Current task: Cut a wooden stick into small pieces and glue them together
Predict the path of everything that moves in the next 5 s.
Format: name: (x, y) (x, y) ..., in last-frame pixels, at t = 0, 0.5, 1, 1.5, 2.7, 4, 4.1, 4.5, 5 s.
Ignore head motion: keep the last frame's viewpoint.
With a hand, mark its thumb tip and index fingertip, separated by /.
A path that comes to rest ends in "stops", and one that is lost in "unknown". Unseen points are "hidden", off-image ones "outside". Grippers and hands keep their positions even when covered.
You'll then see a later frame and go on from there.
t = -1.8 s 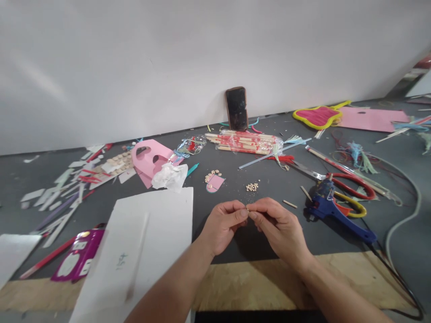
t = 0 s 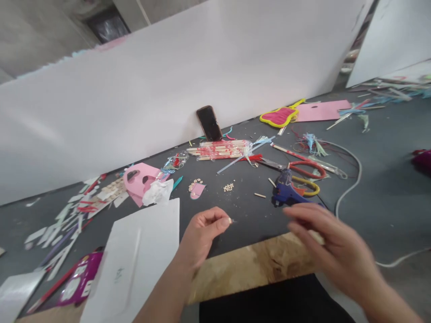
blue hot glue gun: (288, 194) (288, 194) (288, 194) (288, 194) (288, 194) (290, 192) (290, 192) (294, 187) (279, 227)
small wooden stick piece: (231, 221) (229, 227) (221, 218) (220, 218) (221, 197) stops
small wooden stick piece: hidden hidden hidden hidden hidden hidden hidden (220, 193) (215, 209)
left hand: (230, 218)/(228, 226) (227, 224)/(226, 233) (218, 215)/(220, 220) (215, 217)/(219, 221) (222, 204)/(223, 208) (233, 185)/(236, 189) (233, 184)/(235, 188) (219, 193)/(219, 194) (214, 208)/(214, 209)
right hand: (295, 223)/(288, 212) (268, 221)/(270, 235) unknown

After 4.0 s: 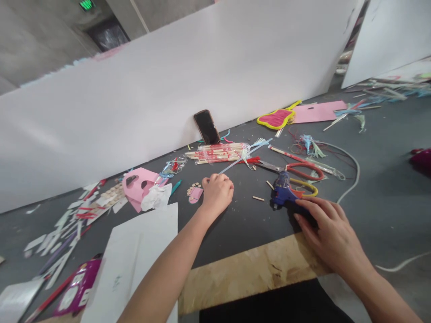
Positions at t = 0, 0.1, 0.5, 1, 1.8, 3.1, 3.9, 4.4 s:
blue hot glue gun: (287, 195) (287, 195) (289, 190) (268, 233) (253, 243) (257, 246) (260, 245) (264, 245)
small wooden stick piece: hidden hidden (217, 198) (211, 214) (215, 222) (219, 223) stops
left hand: (230, 188)/(234, 193) (230, 187)/(233, 191) (216, 197)/(216, 198) (211, 213)/(210, 214) (215, 220)/(215, 221) (217, 221)/(218, 222) stops
right hand: (298, 215)/(296, 202) (298, 213)/(298, 198) (300, 200)/(295, 185) (265, 242)/(262, 233) (255, 255)/(252, 255) (259, 255)/(254, 254) (260, 256)/(262, 267) (262, 257)/(257, 256)

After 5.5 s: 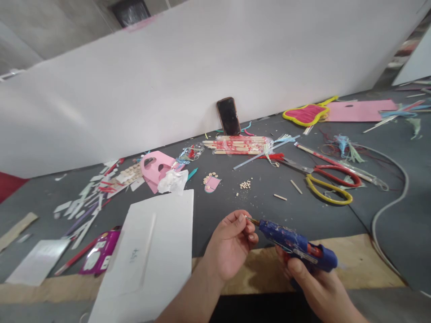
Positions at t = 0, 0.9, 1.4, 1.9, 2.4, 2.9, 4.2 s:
blue hot glue gun: (298, 247) (299, 247) (300, 247) (300, 248) (299, 249) (335, 207) (313, 209)
small wooden stick piece: (238, 194) (238, 194) (238, 194) (238, 194) (238, 194) (238, 194) (231, 203)
small wooden stick piece: (246, 216) (247, 218) (248, 218) (248, 218) (247, 218) (224, 212) (205, 224)
left hand: (247, 215)/(245, 215) (247, 216)/(246, 216) (248, 217)/(245, 216) (247, 216)/(245, 217) (247, 217)/(244, 217) (225, 210)/(224, 213) (202, 222)/(204, 224)
right hand: (287, 257)/(278, 257) (289, 258)/(283, 266) (290, 256)/(281, 258) (290, 259)/(282, 262) (290, 257)/(282, 260) (320, 217)/(326, 195) (234, 203)/(231, 203)

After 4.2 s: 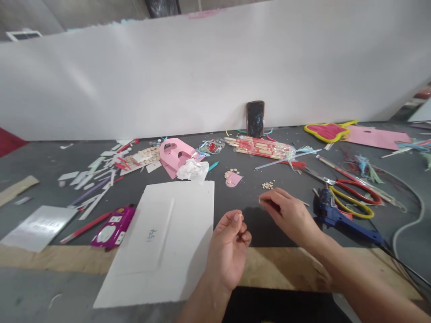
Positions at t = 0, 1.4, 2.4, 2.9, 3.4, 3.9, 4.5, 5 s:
small wooden stick piece: (260, 200) (281, 225) (285, 230) (286, 231) (287, 232) (280, 224) stops
small wooden stick piece: (241, 214) (277, 225) (283, 230) (284, 231) (285, 232) (279, 224) stops
left hand: (241, 212)/(238, 215) (281, 223)/(275, 227) (284, 228)/(281, 234) (285, 227)/(282, 234) (287, 230)/(284, 236) (266, 229)/(262, 222) (255, 233)/(252, 229) (258, 190)/(260, 187)
right hand: (263, 201)/(259, 201) (291, 228)/(278, 227) (293, 231)/(283, 231) (294, 229)/(284, 231) (294, 232)/(285, 233) (285, 224)/(280, 227) (299, 230)/(291, 221) (350, 232)/(344, 215)

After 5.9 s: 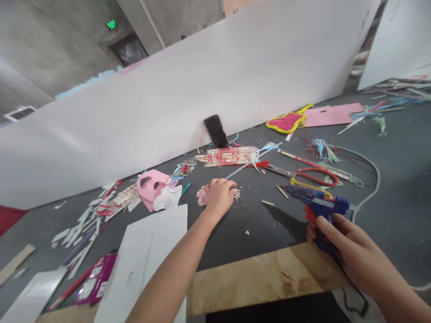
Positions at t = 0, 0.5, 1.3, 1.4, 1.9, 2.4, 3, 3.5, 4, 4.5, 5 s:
blue hot glue gun: (320, 206) (319, 208) (289, 236) (289, 236) (292, 235) (295, 235) (297, 236) (295, 236) (306, 208) (285, 219) (285, 219)
small wooden stick piece: hidden (243, 186) (241, 215) (240, 215) (243, 214) (245, 214) (246, 214) (245, 214) (216, 218) (220, 233) (218, 239)
left hand: (234, 189)/(236, 187) (242, 186)/(245, 188) (238, 209)/(241, 212) (238, 210)/(240, 213) (241, 209)/(244, 212) (243, 210)/(247, 212) (244, 210)/(247, 212) (244, 209)/(247, 212) (217, 216)/(217, 220) (217, 231)/(219, 237) (217, 237)/(220, 241)
right hand: (315, 217)/(309, 224) (312, 220)/(308, 228) (284, 248)/(276, 244) (284, 248)/(275, 244) (286, 247)/(278, 247) (288, 247)/(280, 247) (288, 248)/(280, 243) (286, 248)/(281, 247) (303, 214)/(306, 193) (270, 235)/(248, 226) (249, 228)/(245, 233)

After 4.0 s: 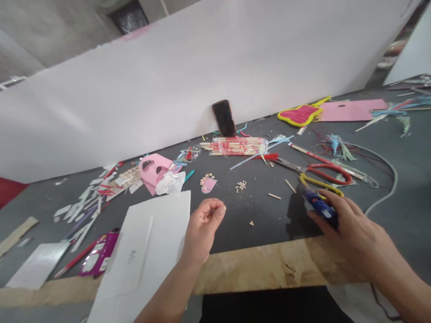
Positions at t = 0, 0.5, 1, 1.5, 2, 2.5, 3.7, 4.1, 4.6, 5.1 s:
blue hot glue gun: (319, 205) (297, 214) stops
small wooden stick piece: (251, 223) (251, 223) (249, 219) (239, 230) (250, 222) (251, 219) (239, 230) (240, 230) stops
small wooden stick piece: (251, 223) (251, 223) (248, 220) (238, 231) (249, 223) (250, 220) (238, 231) (240, 231) stops
small wooden stick piece: (224, 207) (227, 222) (225, 228) (236, 229) (229, 224) (228, 227) (238, 230) stops
left hand: (225, 205)/(224, 209) (225, 220)/(226, 226) (224, 225)/(226, 230) (235, 225)/(237, 229) (227, 220)/(230, 222) (226, 223)/(229, 226) (237, 228)/(239, 233) (237, 227)/(239, 236) (237, 226)/(242, 233) (237, 230)/(241, 233)
right hand: (313, 210)/(319, 190) (278, 229)/(256, 218) (255, 219)/(249, 224) (244, 232)/(238, 235) (259, 223)/(251, 220) (254, 219)/(253, 224) (247, 231)/(235, 234) stops

